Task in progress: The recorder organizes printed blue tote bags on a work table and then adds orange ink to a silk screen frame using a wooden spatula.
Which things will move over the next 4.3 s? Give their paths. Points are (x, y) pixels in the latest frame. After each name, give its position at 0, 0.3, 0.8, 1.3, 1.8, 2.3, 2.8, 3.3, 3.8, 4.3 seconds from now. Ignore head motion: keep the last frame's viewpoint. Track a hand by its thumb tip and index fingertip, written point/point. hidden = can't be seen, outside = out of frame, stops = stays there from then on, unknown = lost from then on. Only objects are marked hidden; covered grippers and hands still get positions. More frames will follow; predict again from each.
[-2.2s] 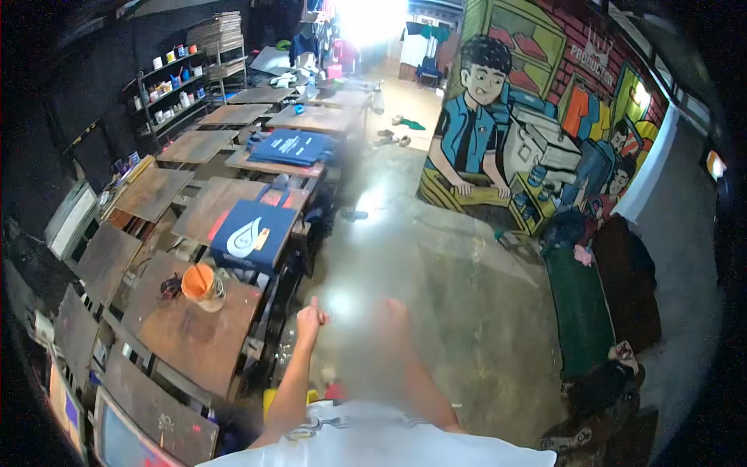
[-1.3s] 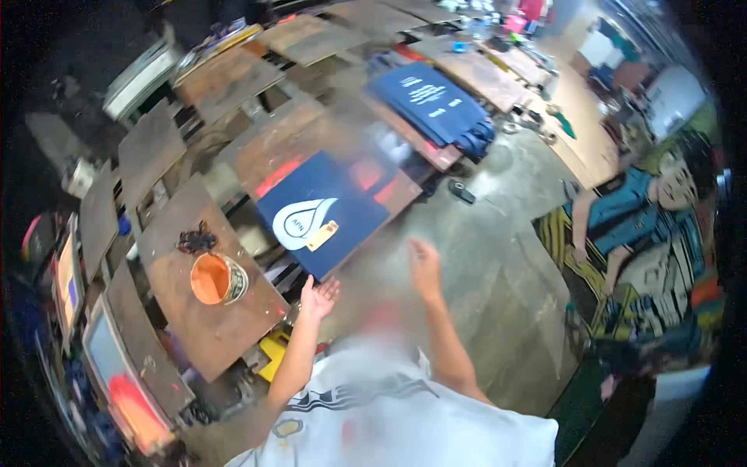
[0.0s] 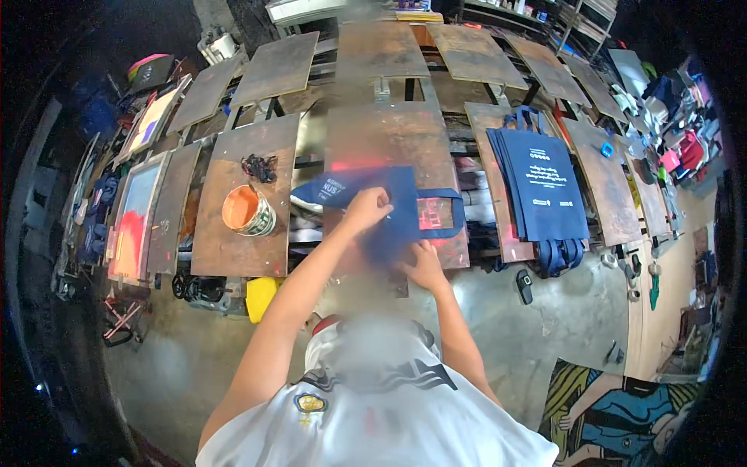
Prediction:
navy tote bag with white drop logo and tape strip: (371, 214) (376, 213) (386, 184) (381, 197) (348, 325) (220, 387) (216, 408) (163, 363) (171, 352) (175, 358)
left hand: (391, 209)/(384, 204) (401, 208)/(395, 202) (409, 159)/(400, 160) (315, 147)/(310, 144) (230, 318)/(247, 319) (173, 405)/(176, 405) (163, 401)/(168, 401) (138, 357)/(138, 355) (133, 390)/(131, 379) (146, 388)/(143, 380)
right hand: (397, 265)/(408, 248) (399, 265)/(408, 244) (402, 257)/(410, 246) (448, 250)/(450, 243) (375, 324)/(377, 312) (240, 399)/(246, 397) (228, 394)/(223, 392) (208, 326)/(210, 326) (197, 317)/(202, 319) (172, 330)/(178, 322)

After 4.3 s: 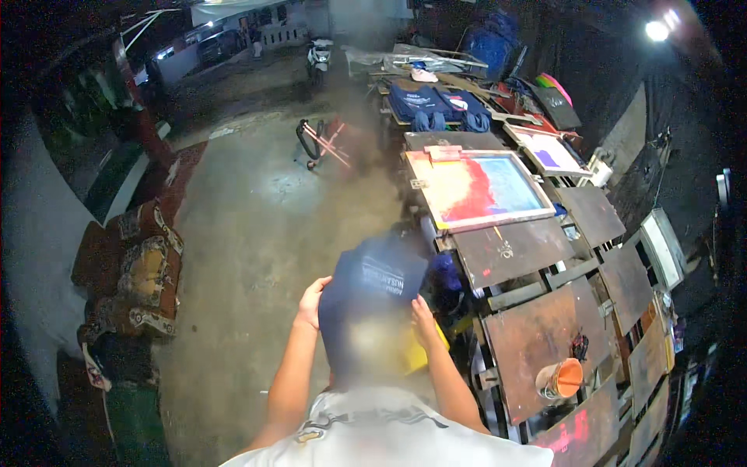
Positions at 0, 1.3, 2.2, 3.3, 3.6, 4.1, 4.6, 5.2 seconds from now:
navy tote bag with white drop logo and tape strip: (371, 301) (342, 153) (335, 111) (391, 64) (412, 67) (428, 75) (420, 95) (417, 90)
left hand: (326, 277)/(343, 279) (295, 150)/(321, 156) (322, 111)/(331, 116) (375, 66)/(383, 66) (405, 72)/(408, 72) (409, 79)/(407, 81) (399, 96)/(396, 94) (396, 96)/(394, 95)
right hand: (413, 301)/(413, 296) (380, 164)/(382, 159) (381, 139)/(387, 140) (413, 93)/(415, 94) (428, 90)/(433, 93) (421, 97)/(421, 99) (413, 120)/(416, 125) (410, 117)/(414, 119)

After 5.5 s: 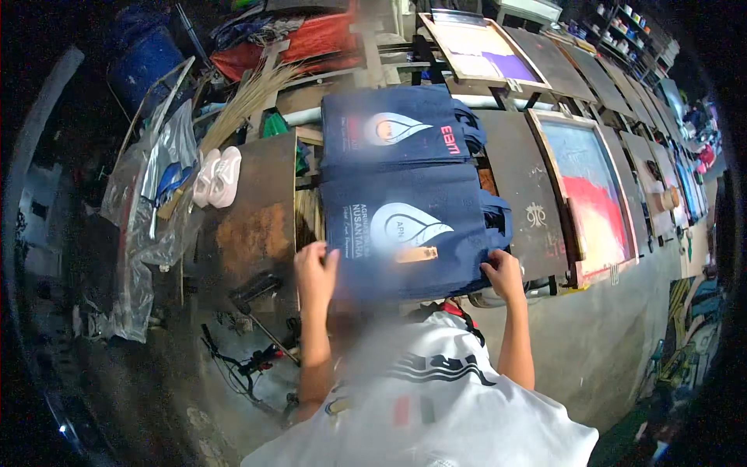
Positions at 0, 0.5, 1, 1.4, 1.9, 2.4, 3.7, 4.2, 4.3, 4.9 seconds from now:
left hand: (334, 252)/(324, 246) (378, 252)/(361, 230) (382, 235)/(371, 209) (383, 232)/(372, 208) (398, 212)/(401, 203) (613, 381)/(624, 370) (681, 283)/(678, 306) (678, 306)/(684, 302) (675, 307)/(680, 304) (688, 290)/(688, 293)
right hand: (485, 267)/(492, 261) (486, 260)/(496, 263) (484, 210)/(477, 205) (497, 213)/(496, 208) (554, 276)/(551, 269) (624, 394)/(621, 338) (672, 330)/(671, 321) (693, 323)/(691, 323) (695, 320)/(693, 321) (692, 304)/(692, 301)

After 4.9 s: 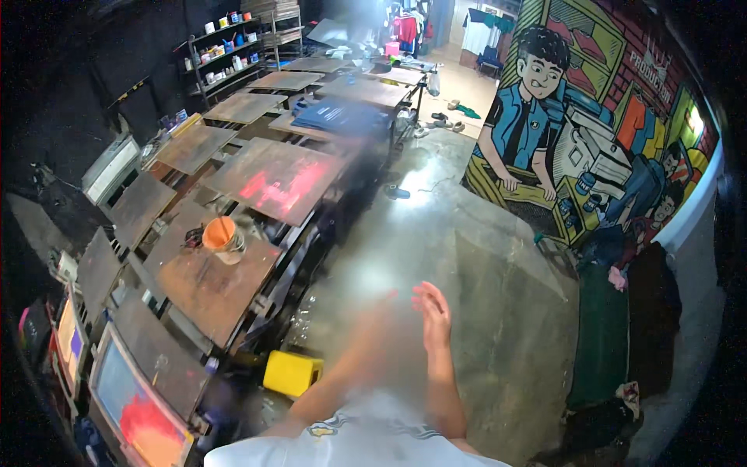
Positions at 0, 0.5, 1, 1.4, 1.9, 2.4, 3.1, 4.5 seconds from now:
left hand: (386, 304)/(397, 301) (386, 204)/(387, 195) (392, 173)/(386, 165) (402, 151)/(391, 141) (370, 130)/(368, 124) (366, 132)/(360, 131) (361, 136)/(355, 135) (341, 104)/(340, 107)
right hand: (431, 299)/(423, 301) (428, 210)/(418, 208) (428, 165)/(430, 156) (430, 143)/(431, 137) (402, 117)/(401, 114) (386, 113)/(386, 112) (374, 114)/(375, 114) (355, 101)/(350, 101)

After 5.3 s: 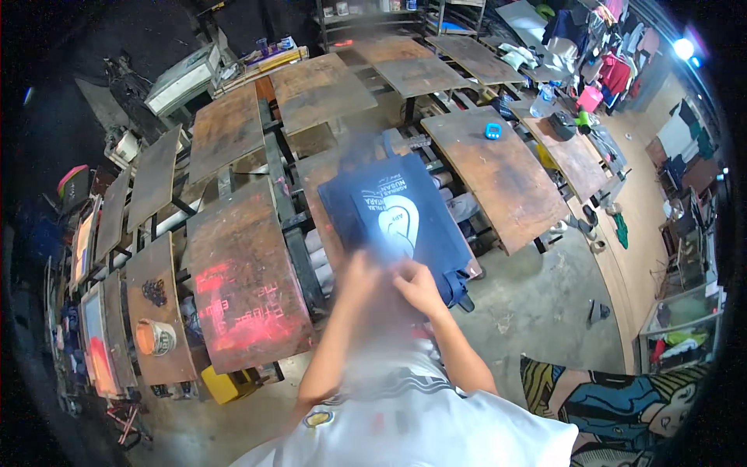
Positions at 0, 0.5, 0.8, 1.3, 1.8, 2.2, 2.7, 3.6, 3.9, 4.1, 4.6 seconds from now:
navy tote bag with white text and logo: (383, 243) (396, 264) (416, 263) (448, 253) (468, 247) (457, 249) (455, 257) (424, 237) (401, 234) (411, 224) (418, 264)
left hand: (376, 268)/(371, 253) (365, 230)/(364, 232) (392, 217)/(388, 224) (478, 242)/(460, 247) (471, 210)/(474, 198) (454, 212)/(453, 207) (449, 214)/(447, 211) (404, 181)/(397, 173) (391, 174)/(382, 166) (421, 189)/(408, 182) (383, 237)/(386, 237)
right hand: (396, 276)/(391, 270) (426, 286)/(423, 282) (451, 287)/(449, 285) (477, 217)/(478, 207) (478, 208)/(478, 201) (468, 210)/(465, 206) (463, 214)/(460, 212) (447, 227)/(446, 219) (448, 233)/(446, 229) (458, 226)/(457, 224) (450, 224)/(432, 227)

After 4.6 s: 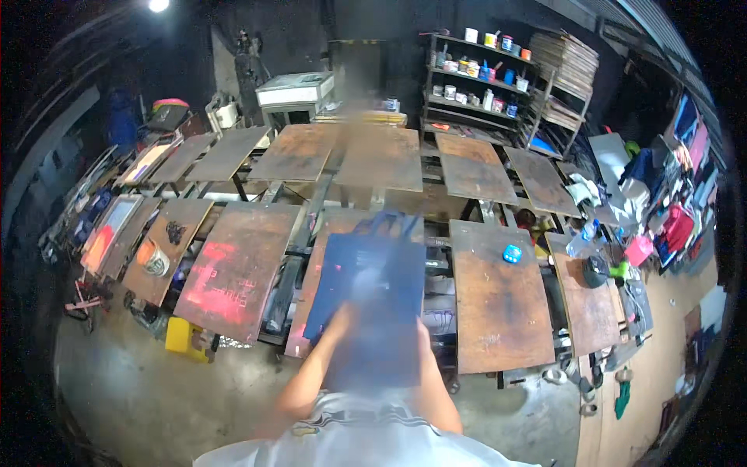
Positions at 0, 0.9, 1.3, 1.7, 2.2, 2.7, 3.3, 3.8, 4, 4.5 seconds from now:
navy tote bag with white text and logo: (373, 339) (319, 317) (311, 300) (326, 306) (345, 323) (355, 326) (379, 336) (379, 340) (378, 340) (369, 335)
left hand: (361, 302)/(366, 304) (311, 292)/(305, 290) (303, 325)/(298, 318) (304, 339)/(300, 331) (328, 346)/(322, 339) (364, 313)/(366, 293) (397, 311)/(401, 304) (404, 307)/(404, 307) (405, 305)/(405, 302) (388, 311)/(391, 304)
right hand: (408, 316)/(397, 312) (364, 305)/(369, 298) (342, 290)/(349, 278) (365, 317)/(379, 298) (397, 324)/(414, 307) (384, 301)/(390, 297) (409, 313)/(409, 308) (407, 311)/(404, 311) (407, 309)/(406, 308) (394, 318)/(402, 308)

